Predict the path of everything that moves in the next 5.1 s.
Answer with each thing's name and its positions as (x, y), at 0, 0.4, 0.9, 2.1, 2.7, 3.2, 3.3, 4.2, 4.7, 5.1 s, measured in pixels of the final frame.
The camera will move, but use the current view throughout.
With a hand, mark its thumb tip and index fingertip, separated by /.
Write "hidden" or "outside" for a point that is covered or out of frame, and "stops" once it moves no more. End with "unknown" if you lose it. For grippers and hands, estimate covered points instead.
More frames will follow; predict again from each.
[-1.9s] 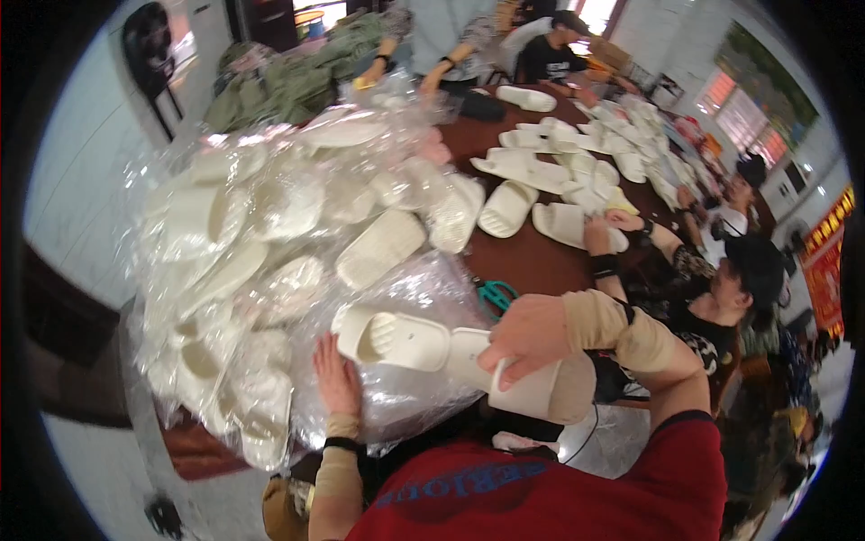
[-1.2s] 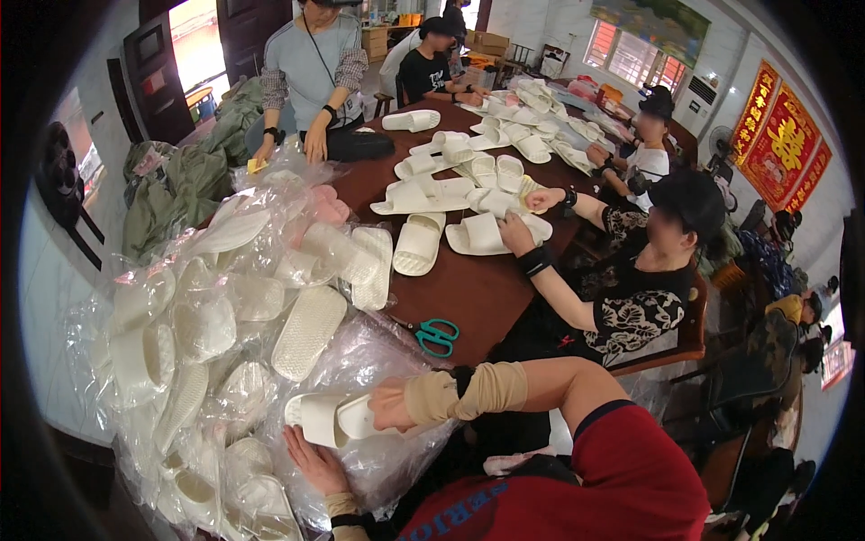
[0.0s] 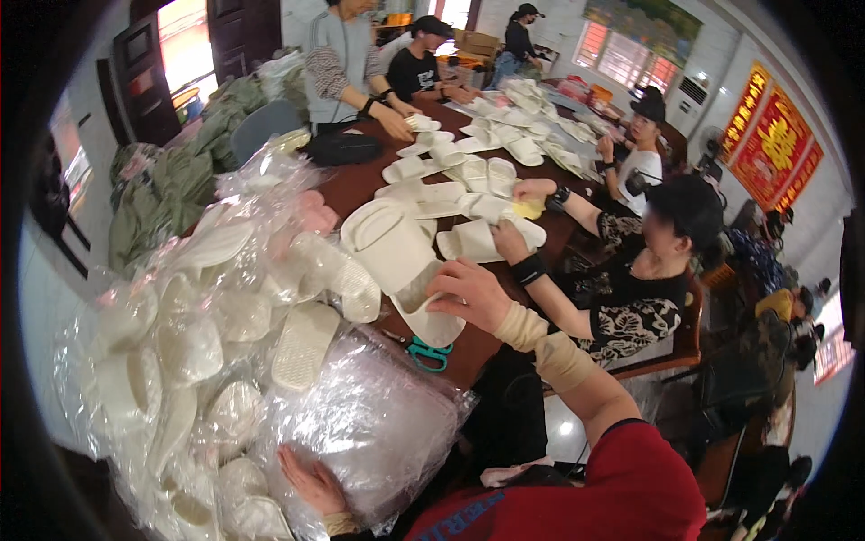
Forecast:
white slipper: (412, 281) (465, 194) (465, 194) hidden hidden hidden hidden hidden hidden hidden
white slipper: (357, 288) (357, 288) (394, 269) (362, 457) (363, 448) (366, 444) (366, 444) (362, 454) (374, 448) (363, 461)
white slipper: (324, 264) (324, 264) (360, 250) (310, 421) (309, 418) (308, 413) (308, 413) (314, 414) (327, 408) (311, 428)
clear plastic bag: (337, 273) (337, 273) (367, 254) (357, 419) (360, 408) (363, 408) (371, 406) (359, 405) (358, 420) (347, 446)
right hand: (434, 311)/(435, 295) (382, 271)/(380, 232) (388, 226)/(381, 215) (396, 392)/(391, 393) (396, 386)/(378, 378) (435, 351)/(435, 345) (416, 363)/(409, 355) (381, 416)/(357, 394) (387, 406)/(368, 384) (368, 432)/(344, 406)

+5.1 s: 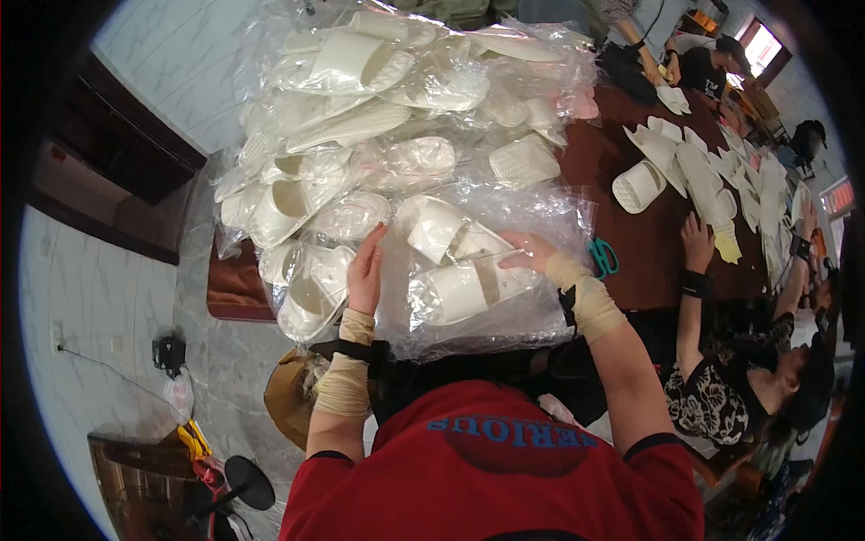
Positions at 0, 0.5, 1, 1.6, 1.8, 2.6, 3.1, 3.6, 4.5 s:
teal-handled scissors: (601, 254) (601, 254) (601, 254) (601, 254) (595, 250) (528, 294) (498, 293) stops
white slipper: (469, 288) (602, 281) (511, 288) (489, 292) stops
white slipper: (449, 231) (583, 225) (491, 226) (480, 229) stops
clear plastic bag: (480, 260) (473, 260) (504, 268) (504, 268) (504, 268) hidden hidden hidden hidden
left hand: (382, 252)/(382, 229) (404, 264)/(402, 233) (404, 263)/(402, 235) (450, 281)/(461, 257) (449, 278)/(454, 266) (439, 255)/(440, 249) (452, 296)/(449, 282) (447, 294)/(445, 285) (434, 274)/(432, 270)
right hand: (497, 270)/(493, 237) (636, 264)/(638, 230) (551, 274)/(554, 241) (564, 252)/(567, 242) (601, 262)/(605, 247) (533, 308)/(535, 274) (502, 305)/(509, 277) stops

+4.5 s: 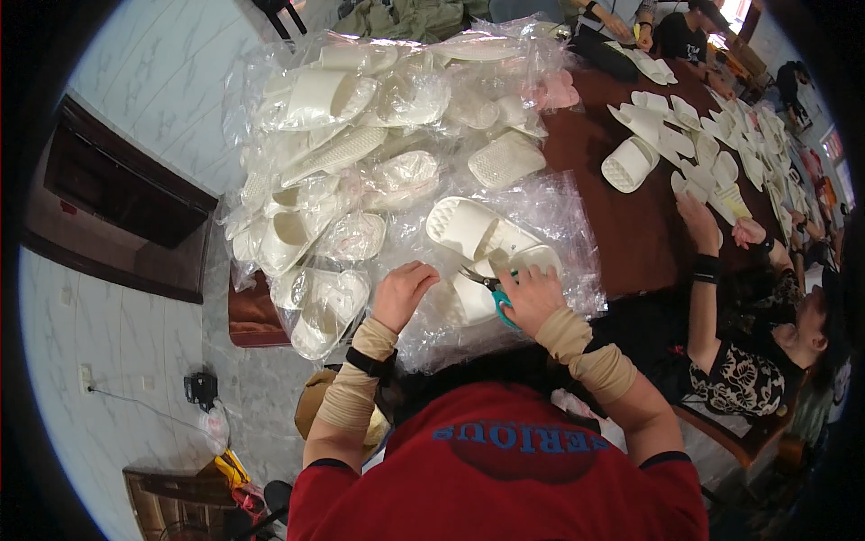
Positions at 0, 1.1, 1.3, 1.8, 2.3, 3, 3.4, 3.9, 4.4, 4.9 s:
teal-handled scissors: (496, 291) (485, 289) (546, 252) (624, 237) stops
white slipper: (484, 291) (484, 291) (484, 291) (484, 291) (482, 292) (534, 315) (483, 245) (610, 240) (694, 156) (694, 156)
white slipper: (477, 230) (477, 230) (477, 230) (477, 230) (477, 230) (477, 230) (457, 228) (558, 191) hidden hidden
white slipper: (506, 158) (506, 158) (506, 158) (506, 158) (506, 158) (506, 158) (506, 158) (506, 158) (506, 158) (563, 140)
clear plastic bag: hidden hidden hidden hidden hidden (504, 159) (504, 159) (504, 159) (511, 154) (601, 133)
left hand: (434, 280)/(432, 277) (413, 263)/(411, 259) (292, 291)/(295, 289) (270, 438)/(272, 435) (357, 328)/(358, 306) (436, 274)/(433, 240) (433, 279)/(434, 245) (436, 278)/(428, 253) stops
right hand: (505, 304)/(508, 273) (496, 287)/(498, 274) (545, 263)/(549, 230) (625, 221)/(628, 204) (486, 295)/(498, 279) (526, 319)/(533, 302) (487, 278)/(484, 260) (609, 226)/(607, 214) (492, 190)/(494, 158) (660, 96)/(662, 90)

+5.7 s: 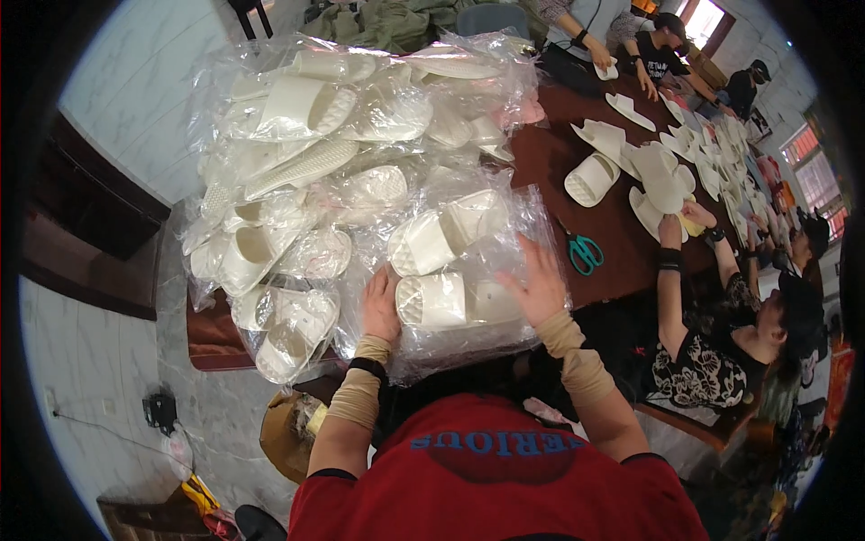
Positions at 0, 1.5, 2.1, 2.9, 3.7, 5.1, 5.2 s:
white slipper: (459, 300) (459, 300) (459, 300) (457, 310) (449, 309) (570, 242) (563, 244)
white slipper: (443, 233) (443, 233) (443, 233) (448, 251) (436, 254) (577, 191) (567, 187)
right hand: (509, 268)/(521, 242) (533, 275)/(524, 271) (509, 274)/(511, 259) (505, 270)/(501, 260) (481, 284)/(479, 271) (618, 227)/(620, 211) (616, 227)/(619, 206)

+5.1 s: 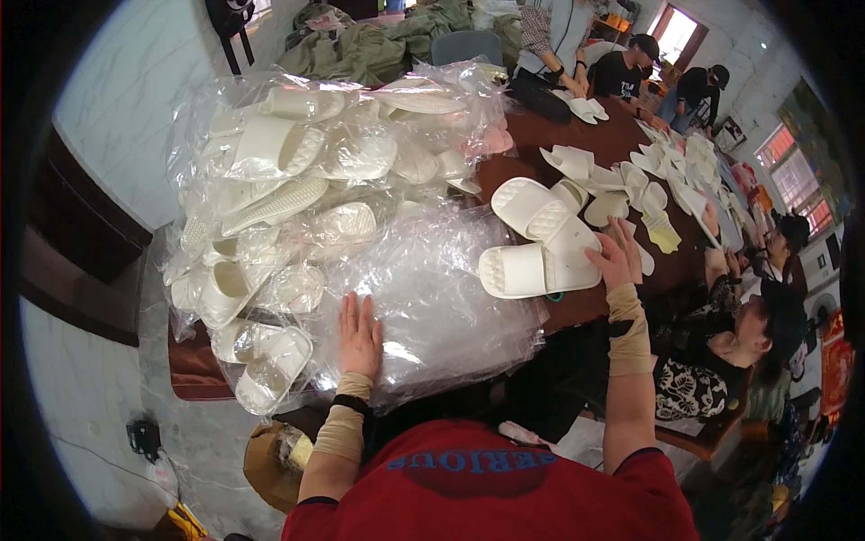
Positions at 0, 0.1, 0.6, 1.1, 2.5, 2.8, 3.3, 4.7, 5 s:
teal-handled scissors: (549, 281) (549, 281) (549, 281) (554, 272) (442, 353) (431, 344) (475, 317) (541, 302) (541, 302)
white slipper: (538, 269) (530, 272) (451, 323) (446, 327) (446, 327) (446, 327) (446, 327) (473, 333) (548, 296)
white slipper: (543, 218) (533, 215) (440, 272) (431, 277) stops
left hand: (378, 324)/(367, 298) (375, 327)/(361, 300) (369, 326)/(360, 297) (405, 332)/(412, 315) (394, 309)/(398, 301) (396, 311)/(398, 302) (334, 293)/(336, 288) (372, 338)/(373, 309) (378, 334)/(376, 306)
right hand: (586, 251)/(587, 234) (582, 251)/(585, 230) (489, 286)/(494, 270) (553, 289)/(553, 269) (446, 360)/(446, 327) (441, 349)/(442, 326) (480, 323)/(480, 297) (471, 328)/(482, 304) (541, 329)/(536, 309)

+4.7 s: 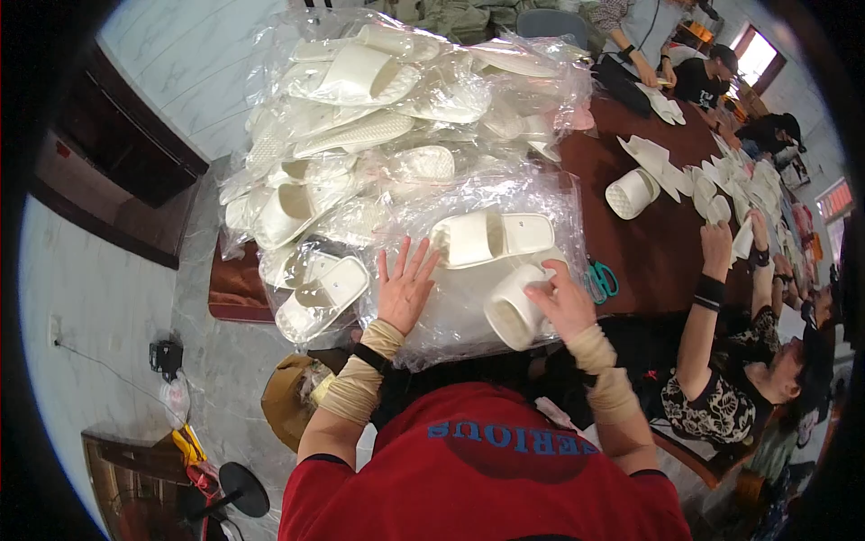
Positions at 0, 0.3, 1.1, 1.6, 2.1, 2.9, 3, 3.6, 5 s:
white slipper: (524, 300) (606, 278) (514, 241) hidden hidden hidden hidden hidden hidden
white slipper: (492, 238) (492, 238) (485, 221) hidden hidden hidden hidden hidden hidden
pair of white slippers in clear bag: (314, 291) (314, 291) (314, 291) (314, 291) (314, 283) (466, 266) (470, 266) (466, 276) (477, 261)
left hand: (426, 283)/(434, 254) (431, 282)/(436, 252) (423, 286)/(415, 250) (434, 280)/(429, 248) (298, 280)/(281, 267) (418, 262)/(415, 240) (416, 259)/(413, 237) (417, 275)/(416, 245) (384, 253)/(383, 232)
right hand: (530, 290)/(544, 269) (598, 305)/(597, 283) (544, 266)/(536, 246) (541, 251)/(535, 215) (500, 295)/(493, 256) (497, 291)/(492, 254) (499, 291)/(494, 253) (553, 281)/(549, 278) (520, 258)/(513, 232)

